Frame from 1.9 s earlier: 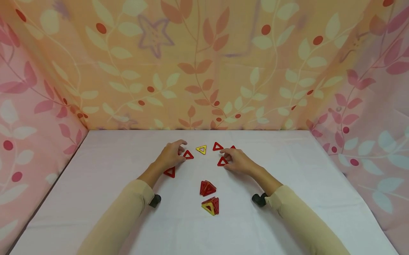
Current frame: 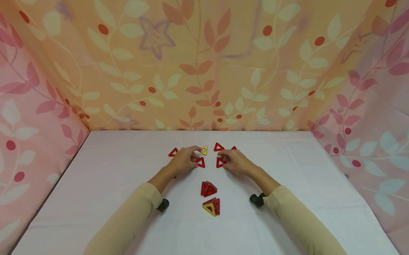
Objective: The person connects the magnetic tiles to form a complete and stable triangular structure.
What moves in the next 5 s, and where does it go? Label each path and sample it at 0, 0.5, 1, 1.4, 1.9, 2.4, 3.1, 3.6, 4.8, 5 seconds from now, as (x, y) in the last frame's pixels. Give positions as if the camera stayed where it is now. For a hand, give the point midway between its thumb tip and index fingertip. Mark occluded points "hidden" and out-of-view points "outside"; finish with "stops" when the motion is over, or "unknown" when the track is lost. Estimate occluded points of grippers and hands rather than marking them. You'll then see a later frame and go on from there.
red triangular magnetic tile: (201, 162) (204, 163) (206, 164) stops
left hand: (200, 159) (203, 159) (204, 160) (205, 160) (207, 161) (208, 161) (208, 159) (207, 157) (197, 155) (186, 156)

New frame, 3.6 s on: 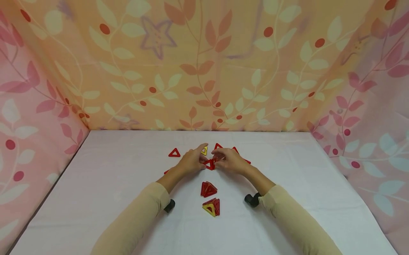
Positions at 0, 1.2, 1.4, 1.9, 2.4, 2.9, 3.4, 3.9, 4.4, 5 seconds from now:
red triangular tile with yellow back: (172, 174) (172, 174) (172, 174) (172, 174) (172, 173) (178, 172) (187, 172) (192, 172) (197, 173) (202, 173)
left hand: (207, 157) (197, 156) (186, 156) (166, 168) (169, 168) (176, 168) (186, 168) (192, 169) (197, 169) (200, 170)

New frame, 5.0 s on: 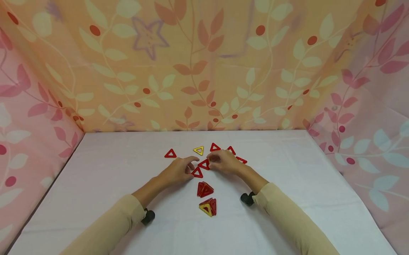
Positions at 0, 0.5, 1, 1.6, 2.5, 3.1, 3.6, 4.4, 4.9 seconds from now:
red triangular tile with yellow back: (197, 173) (199, 172) (200, 171) (202, 171) (203, 169) (204, 167) stops
left hand: (196, 170) (198, 170) (199, 172) (200, 171) (201, 170) (202, 166) (204, 162) stops

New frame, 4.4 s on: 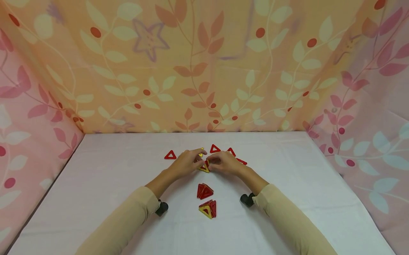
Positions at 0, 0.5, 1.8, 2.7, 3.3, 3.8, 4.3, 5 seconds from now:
red triangular magnetic tile: (170, 155) (170, 155) (170, 155) (170, 155) (170, 155) (170, 155) (172, 158) (178, 164)
left hand: (204, 160) (204, 162) (201, 168) (190, 158) (164, 147) (166, 151) (168, 153) (176, 162)

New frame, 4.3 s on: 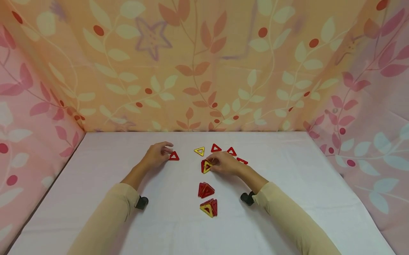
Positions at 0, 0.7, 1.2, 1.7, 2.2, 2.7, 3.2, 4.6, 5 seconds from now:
red triangular magnetic tile: (174, 157) (179, 163) (186, 167) (190, 168) (194, 168) (198, 167) stops
left hand: (169, 152) (177, 161) (184, 165) (189, 165) (193, 165) (196, 165) (196, 164) (198, 160) (199, 160)

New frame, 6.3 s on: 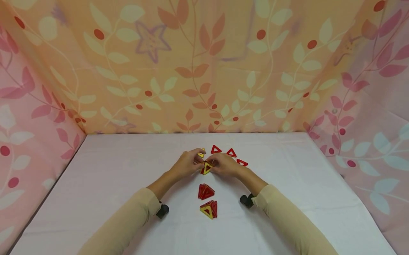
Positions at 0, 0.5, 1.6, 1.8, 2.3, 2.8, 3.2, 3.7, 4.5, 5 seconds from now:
left hand: (204, 161) (204, 164) (203, 171) (203, 172) (199, 166) (191, 151) (192, 149) (198, 151) (197, 152) (199, 155)
right hand: (207, 168) (207, 168) (206, 173) (206, 174) (211, 166) (219, 146) (219, 146) (216, 148) (214, 152) (213, 155)

